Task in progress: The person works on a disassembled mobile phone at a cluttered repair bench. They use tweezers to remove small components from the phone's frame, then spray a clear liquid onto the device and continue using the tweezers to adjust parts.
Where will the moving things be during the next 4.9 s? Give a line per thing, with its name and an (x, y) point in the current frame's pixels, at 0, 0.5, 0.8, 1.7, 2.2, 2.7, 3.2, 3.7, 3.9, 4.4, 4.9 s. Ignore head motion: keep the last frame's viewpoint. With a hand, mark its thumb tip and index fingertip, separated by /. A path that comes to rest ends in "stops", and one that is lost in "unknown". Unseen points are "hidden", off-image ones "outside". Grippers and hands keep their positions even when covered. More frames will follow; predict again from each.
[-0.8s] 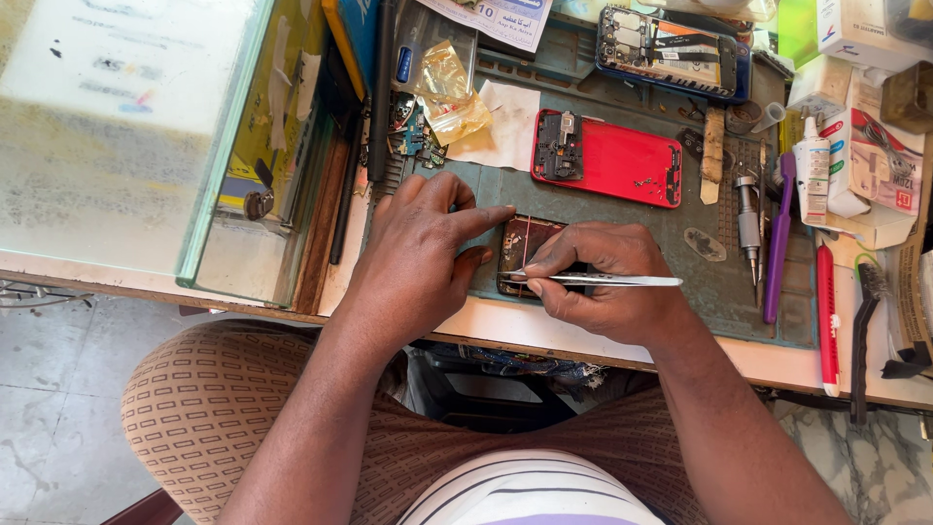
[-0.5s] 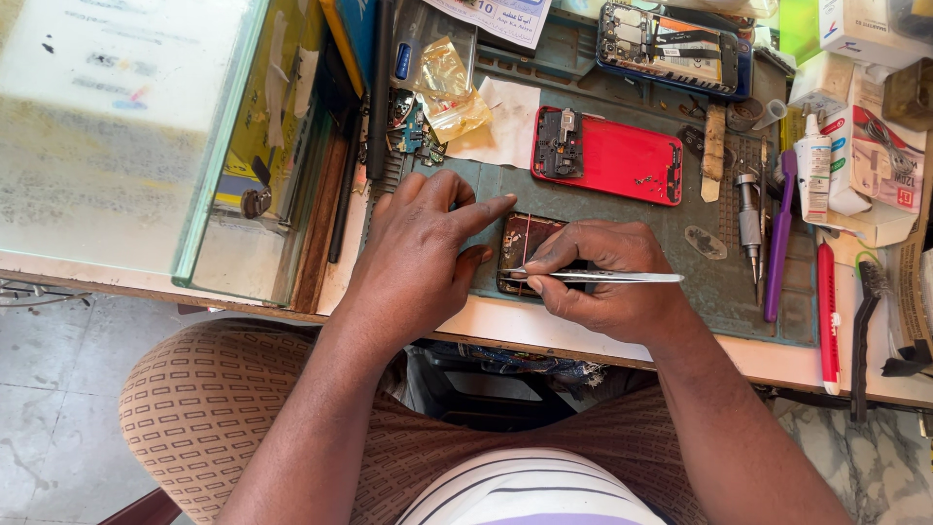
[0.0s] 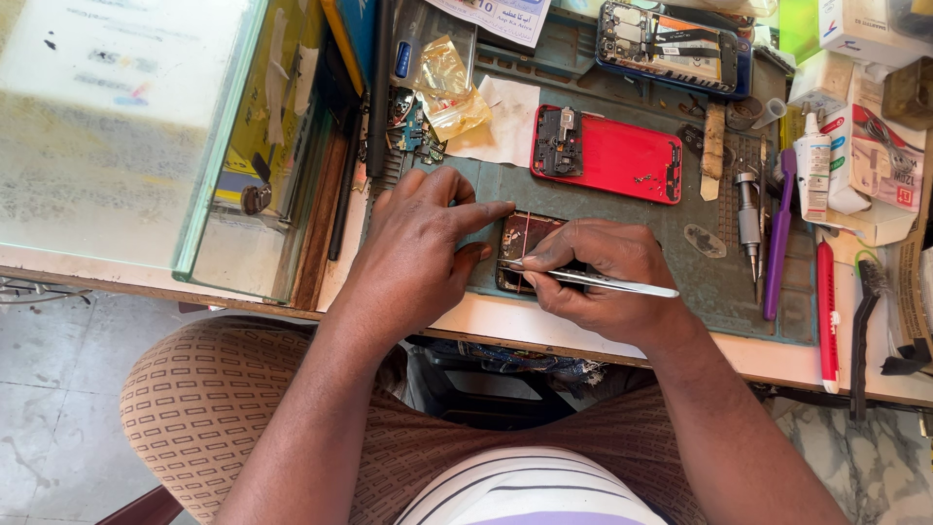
silver metal tweezers: (593, 280) (593, 276) (593, 278) (593, 274) (553, 214) (580, 200) (602, 197) (608, 199) (620, 193) (592, 239) (593, 235)
left hand: (475, 253)/(508, 208) (472, 253)/(509, 209) (472, 253)/(508, 209) (475, 253)/(506, 209) (477, 254)/(505, 213) (453, 252)/(501, 210) (481, 241)/(484, 229) (494, 249)/(477, 246) (473, 230)/(449, 236) (473, 255)/(498, 217) (477, 251)/(500, 220)
right hand: (530, 280)/(539, 264) (532, 278)/(543, 263) (530, 281)/(542, 268) (533, 279)/(539, 262) (513, 267)/(520, 237) (532, 240)/(547, 217) (547, 230)/(563, 209) (556, 231)/(562, 206) (571, 227)/(572, 203) (537, 264)/(551, 250) (535, 256)/(551, 248)

